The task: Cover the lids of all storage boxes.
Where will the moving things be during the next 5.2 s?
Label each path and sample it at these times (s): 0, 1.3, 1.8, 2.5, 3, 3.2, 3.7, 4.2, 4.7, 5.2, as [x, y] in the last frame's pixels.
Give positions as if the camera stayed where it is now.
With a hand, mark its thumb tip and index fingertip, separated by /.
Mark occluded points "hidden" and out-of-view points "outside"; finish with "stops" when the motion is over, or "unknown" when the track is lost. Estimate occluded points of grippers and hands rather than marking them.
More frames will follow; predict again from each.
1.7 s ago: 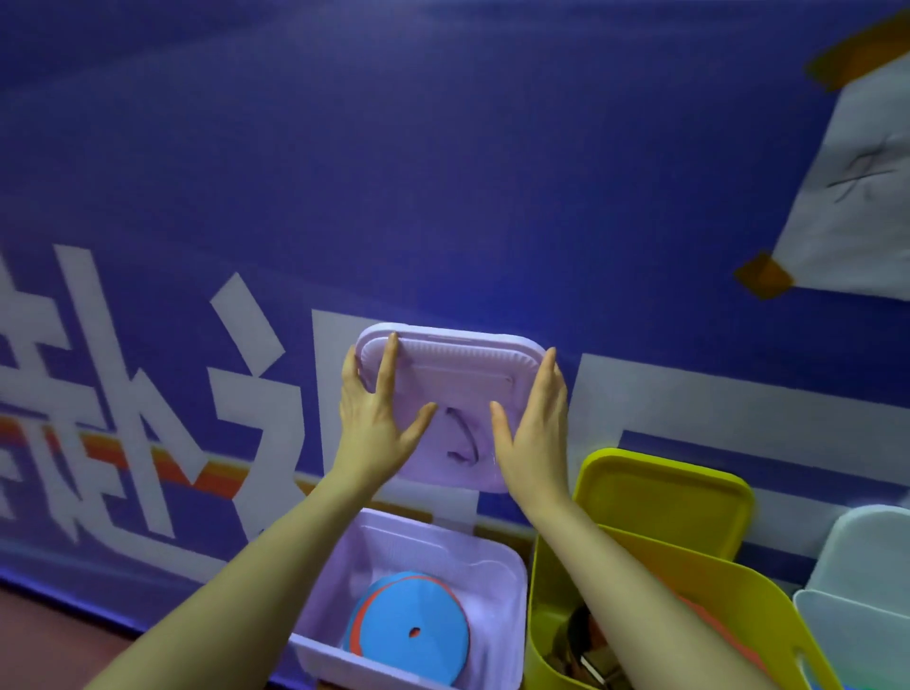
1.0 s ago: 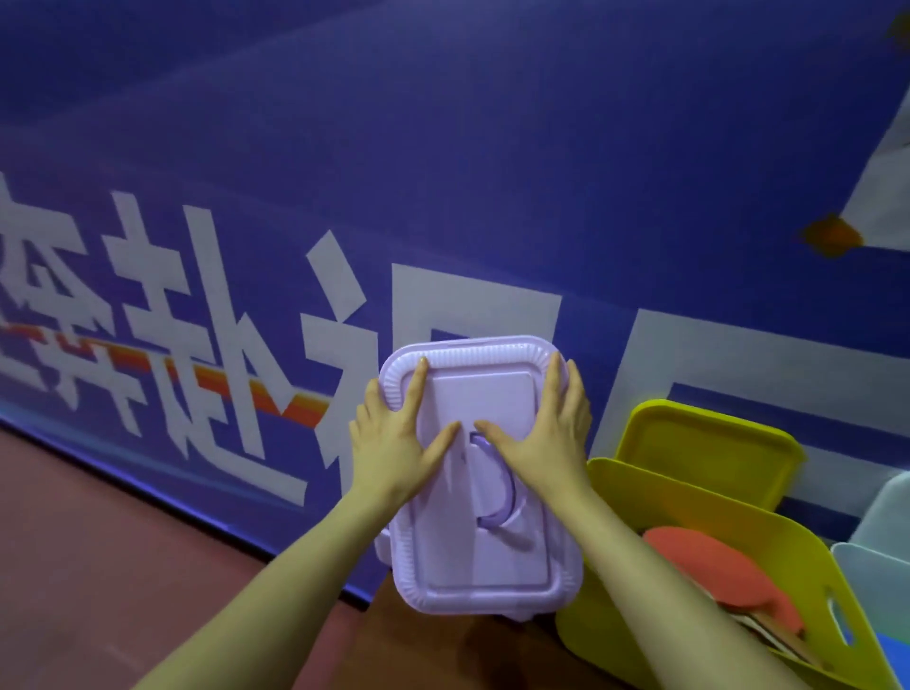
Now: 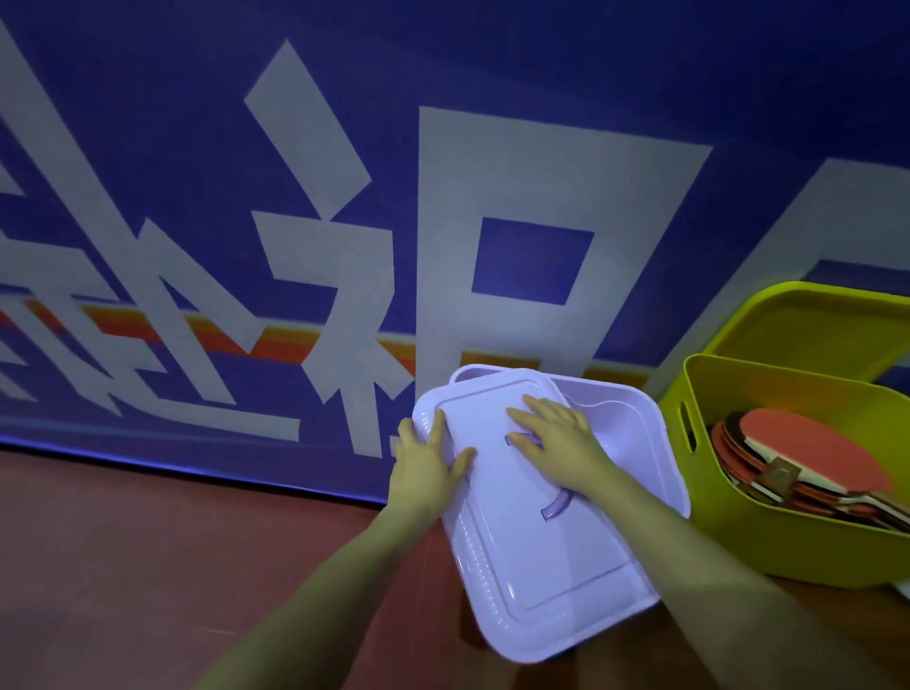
lavender lid with handle: [535, 509] [543, 452] [558, 441] stops
yellow lid: [810, 339] [810, 339] [810, 339] [810, 339] [810, 339] [810, 339] [810, 339] [810, 339] [819, 338] outside
left hand: [471, 446]/[437, 406] [502, 534]/[479, 434] [523, 498]/[492, 456] [509, 532]/[484, 465] [536, 510]/[498, 438] [517, 481]/[499, 431] [636, 429]/[615, 393] [797, 365]/[783, 308] [815, 356]/[801, 282] outside
right hand: [510, 433]/[507, 402] [549, 533]/[547, 473] [588, 522]/[592, 471] [600, 527]/[608, 488] [591, 516]/[598, 456] [586, 507]/[594, 460] [715, 446]/[709, 404] [874, 374]/outside [863, 356]/outside outside

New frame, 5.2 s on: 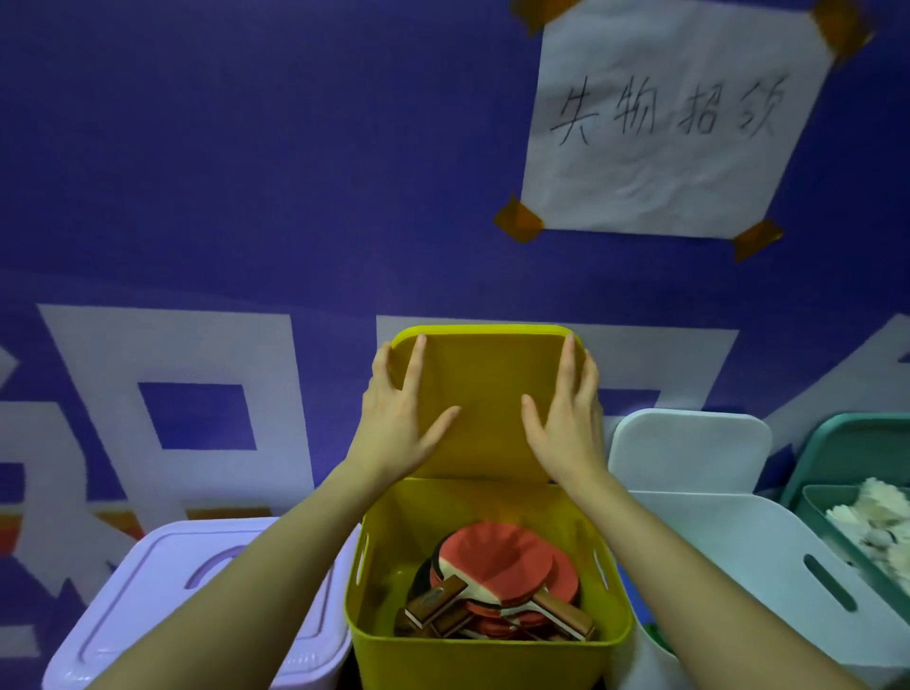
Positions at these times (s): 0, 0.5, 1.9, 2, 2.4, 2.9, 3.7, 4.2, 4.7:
yellow lid: [483, 408] [508, 421] [479, 640] [469, 637] [442, 630] [435, 600] [491, 556] stops
left hand: [461, 404]/[420, 332] [446, 369]/[394, 286] [385, 560]/[362, 524] [369, 572]/[346, 535] [353, 606]/[320, 564] outside/[364, 592] [456, 621]/[417, 591] [447, 617]/[407, 590] [438, 613]/[406, 572]
right hand: [524, 391]/[574, 333] [558, 323]/[613, 252] [424, 595]/[432, 548] [407, 649]/[422, 573] outside/[410, 623] outside/[497, 628] [563, 640]/[576, 611] [560, 631]/[567, 614] [557, 612]/[568, 575]

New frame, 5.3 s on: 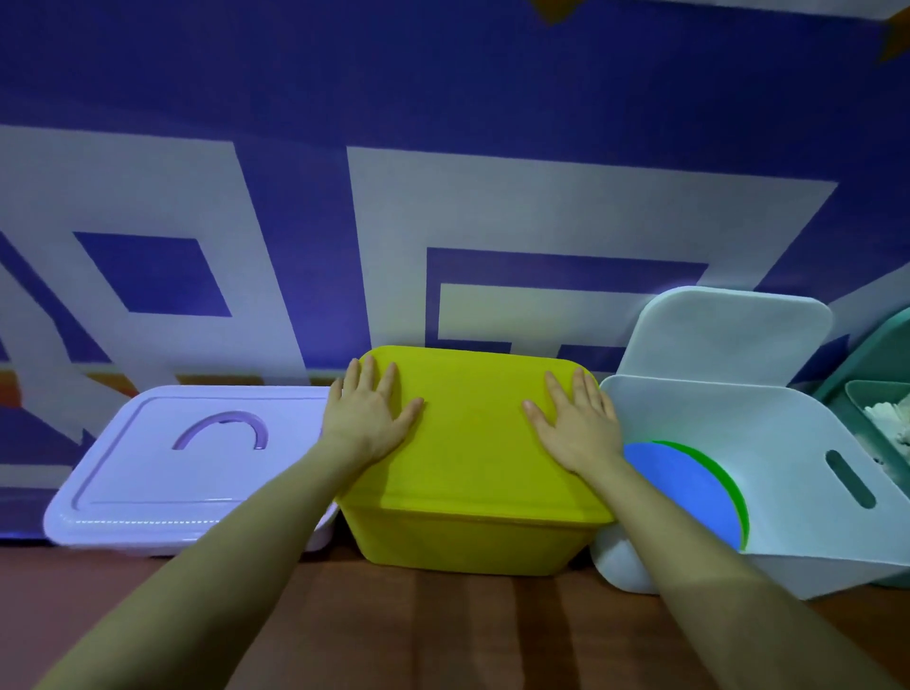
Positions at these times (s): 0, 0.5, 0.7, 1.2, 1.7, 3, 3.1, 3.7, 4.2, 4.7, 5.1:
white lid: [724, 339] [724, 339] [724, 339] [724, 339] [724, 339] [847, 290] [878, 279] [800, 432] [730, 495] [702, 485] [709, 489]
left hand: [420, 398]/[391, 359] [415, 404]/[388, 369] [420, 424]/[406, 382] [563, 445]/[551, 392] [718, 403]/[695, 354] [831, 279]/[806, 178] [861, 265]/[845, 153] [768, 368]/[698, 296] [685, 454]/[624, 387] [638, 456]/[582, 422] [648, 476]/[590, 436]
right hand: [528, 401]/[551, 370] [521, 407]/[541, 378] [523, 433]/[533, 401] [663, 458]/[657, 425] [819, 404]/[814, 361] outside outside [851, 315]/outside [705, 368]/[714, 318] [721, 487]/[698, 442] [736, 585]/[713, 478]

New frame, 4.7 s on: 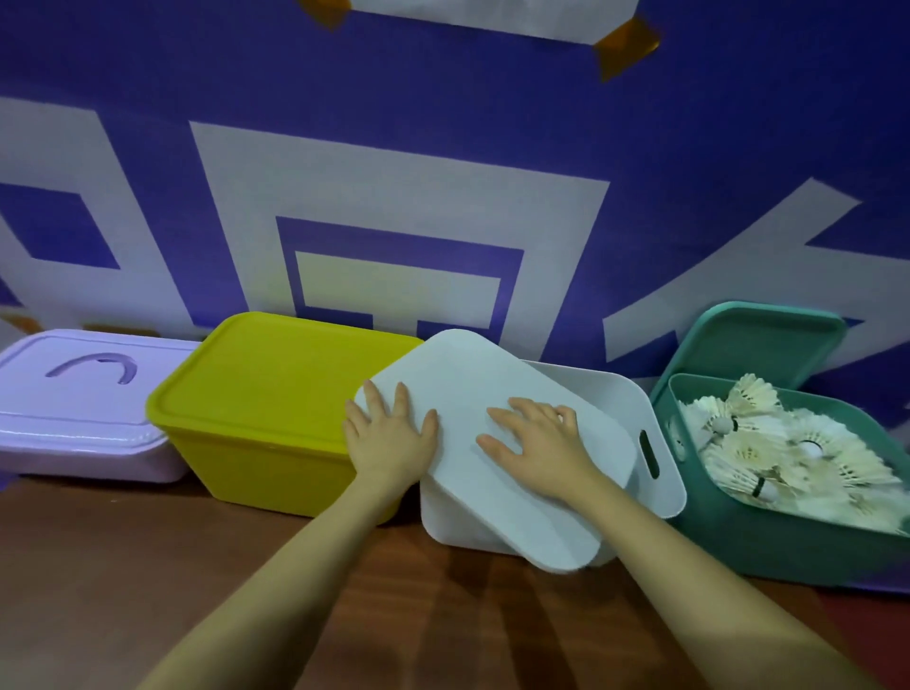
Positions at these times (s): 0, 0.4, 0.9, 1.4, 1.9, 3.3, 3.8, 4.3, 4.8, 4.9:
white lid: [498, 444] [499, 447] [543, 433] [561, 427] [559, 432] [567, 435] [562, 427] [564, 426] [553, 427] [551, 427]
left hand: [432, 408]/[397, 379] [436, 426]/[401, 391] [517, 486]/[451, 465] [538, 492]/[476, 472] [528, 488]/[471, 465] [520, 495]/[475, 463] [509, 484]/[464, 465] [510, 475]/[467, 467] [486, 393]/[464, 362] [479, 386]/[460, 354]
right hand: [482, 433]/[489, 402] [470, 513]/[491, 431] [585, 523]/[558, 456] [612, 491]/[601, 482] [609, 503]/[593, 495] [611, 502]/[602, 488] [599, 496]/[588, 479] [601, 480]/[583, 443] [529, 409]/[527, 382] [518, 396]/[517, 369]

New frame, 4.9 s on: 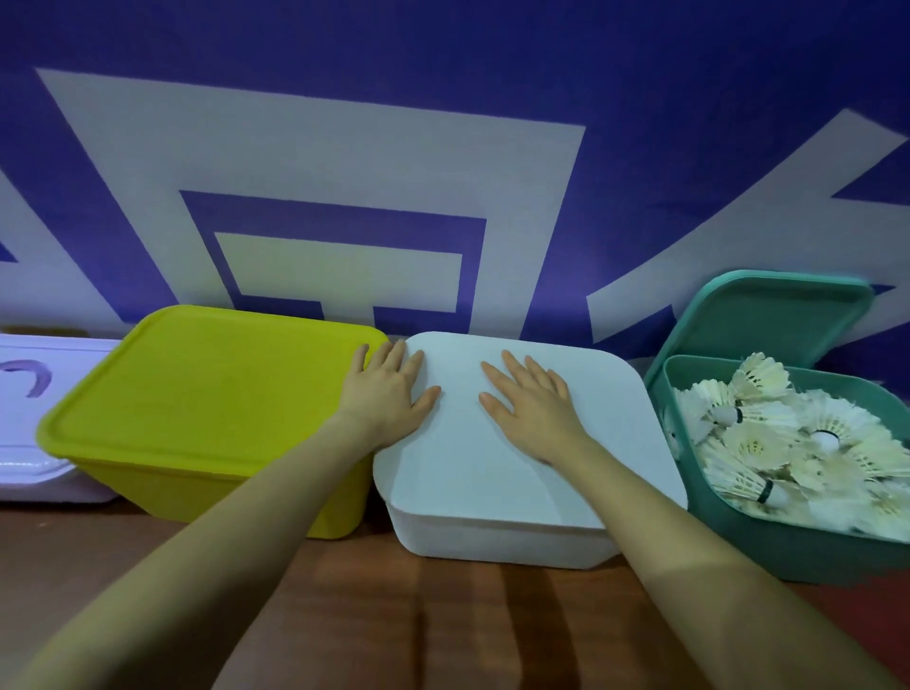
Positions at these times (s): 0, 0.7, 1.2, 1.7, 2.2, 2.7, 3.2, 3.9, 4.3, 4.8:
teal green lid: [765, 322] [765, 322] [765, 322] [765, 322] [769, 320] [824, 299] outside [909, 404] [797, 446] [825, 511]
left hand: [439, 382]/[418, 344] [437, 378]/[420, 341] [611, 379]/[593, 333] [783, 364]/[761, 312] [749, 333]/[727, 264] [807, 302]/[787, 219] outside [900, 324]/[807, 243] [751, 413]/[692, 358] [765, 469]/[689, 408]
right hand: [484, 392]/[485, 359] [482, 379]/[487, 346] [677, 383]/[665, 340] [872, 373]/[892, 320] [816, 336]/[878, 281] [883, 290]/outside outside outside [774, 324]/[792, 265] [775, 427]/[748, 387]

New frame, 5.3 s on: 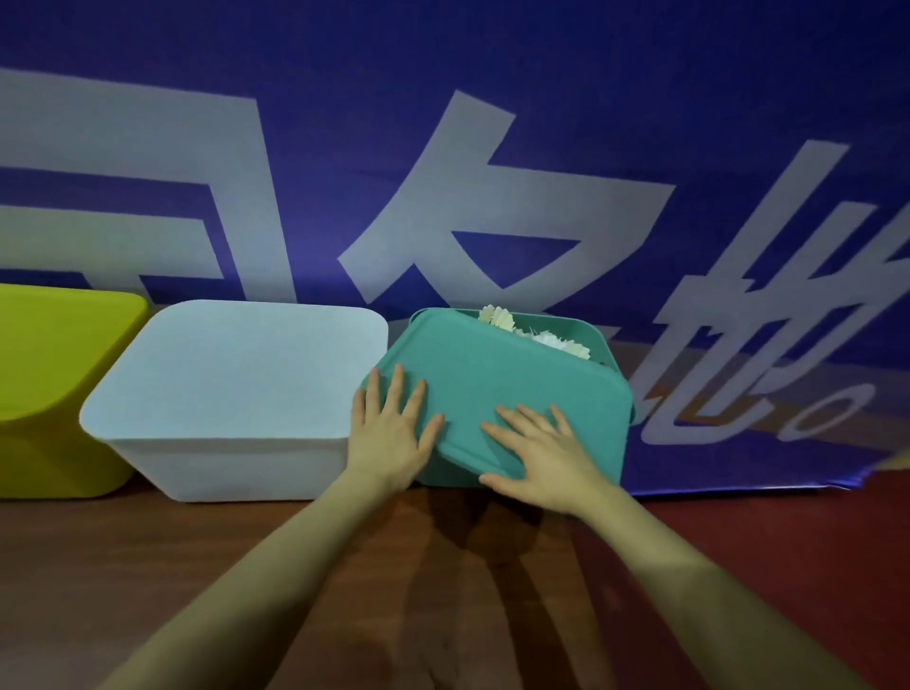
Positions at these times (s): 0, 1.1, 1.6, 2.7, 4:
teal green lid: [498, 401] [526, 365] [525, 367] [530, 366] [514, 367]
left hand: [448, 412]/[424, 374] [508, 412]/[461, 405] [501, 413]/[461, 411] [516, 423]/[456, 373] [464, 351]/[432, 327]
right hand: [485, 479]/[480, 421] [562, 427]/[547, 410] [563, 429]/[557, 410] [586, 431]/[614, 390] [570, 368]/[589, 341]

